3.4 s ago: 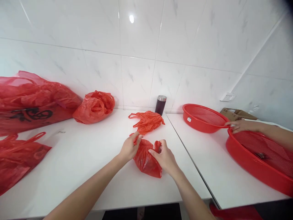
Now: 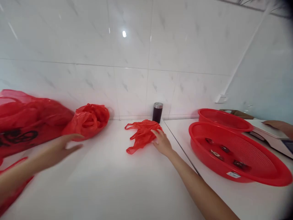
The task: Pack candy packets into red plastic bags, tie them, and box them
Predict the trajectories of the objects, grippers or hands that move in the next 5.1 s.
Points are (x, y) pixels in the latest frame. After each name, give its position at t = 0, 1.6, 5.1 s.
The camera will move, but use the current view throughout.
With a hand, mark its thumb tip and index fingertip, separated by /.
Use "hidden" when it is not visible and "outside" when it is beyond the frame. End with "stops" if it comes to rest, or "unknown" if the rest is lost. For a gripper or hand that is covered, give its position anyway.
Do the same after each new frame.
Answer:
red plastic bag: (144, 134) (161, 164) hidden
left hand: (82, 143)/(81, 137) (128, 154)/(127, 149) unknown
right hand: (154, 142)/(152, 133) (188, 170)/(177, 161) (186, 159)/(182, 149)

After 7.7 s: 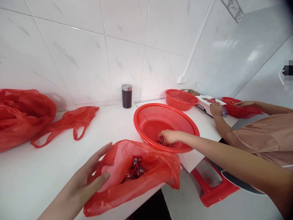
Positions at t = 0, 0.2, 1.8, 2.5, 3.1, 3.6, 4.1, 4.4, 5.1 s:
red plastic bag: (134, 173) (136, 171) (101, 171) (96, 191) (102, 188) (103, 194) (82, 199) (88, 198) (106, 191)
left hand: (110, 167)/(109, 145) (100, 182)/(95, 154) unknown
right hand: (164, 147)/(162, 144) (160, 148)/(158, 142) (162, 103)/(156, 102) (100, 122)/(98, 122) (109, 138)/(98, 123) (108, 157)/(112, 159) (129, 157)/(130, 162) (107, 189)/(112, 172) (110, 182)/(110, 168)

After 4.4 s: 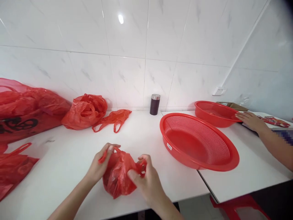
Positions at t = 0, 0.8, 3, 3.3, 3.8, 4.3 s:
red plastic bag: (120, 174) (130, 178) outside hidden hidden hidden
red plastic bag: (116, 118) (116, 118) (116, 118) (116, 118) (129, 143) (160, 149)
left hand: (112, 146)/(115, 152) (121, 157)/(121, 160) outside (95, 134)/(99, 129) (149, 131)/(147, 140) (155, 137)/(150, 126)
right hand: (134, 172)/(138, 161) (135, 170)/(136, 159) (146, 160)/(150, 161) (145, 159)/(146, 162) (148, 149)/(151, 142) (159, 138)/(158, 139)

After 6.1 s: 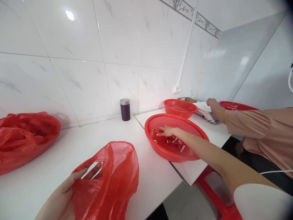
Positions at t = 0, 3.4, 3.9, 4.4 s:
red plastic bag: (110, 180) hidden (118, 176) (107, 157)
handful of red candy packets: (180, 145) (178, 141) (119, 163) hidden

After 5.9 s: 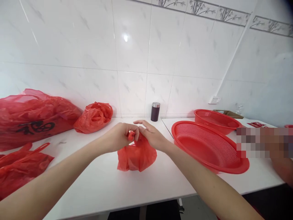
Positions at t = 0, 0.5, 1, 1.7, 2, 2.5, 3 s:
red plastic bag: (136, 154) (137, 155) (138, 167) (141, 161) (137, 155) (142, 163) (72, 153)
left hand: (132, 138)/(135, 142) (115, 142)/(114, 152) (130, 143)/(131, 149) (131, 151)/(129, 151) (122, 146)/(119, 156) (141, 151)/(141, 149) (86, 136)/(82, 142)
right hand: (140, 125)/(134, 124) (150, 138)/(155, 146) (143, 145)/(142, 150) (155, 145)/(155, 148) (160, 142)/(158, 146) (160, 142)/(159, 145) (156, 145)/(158, 147)

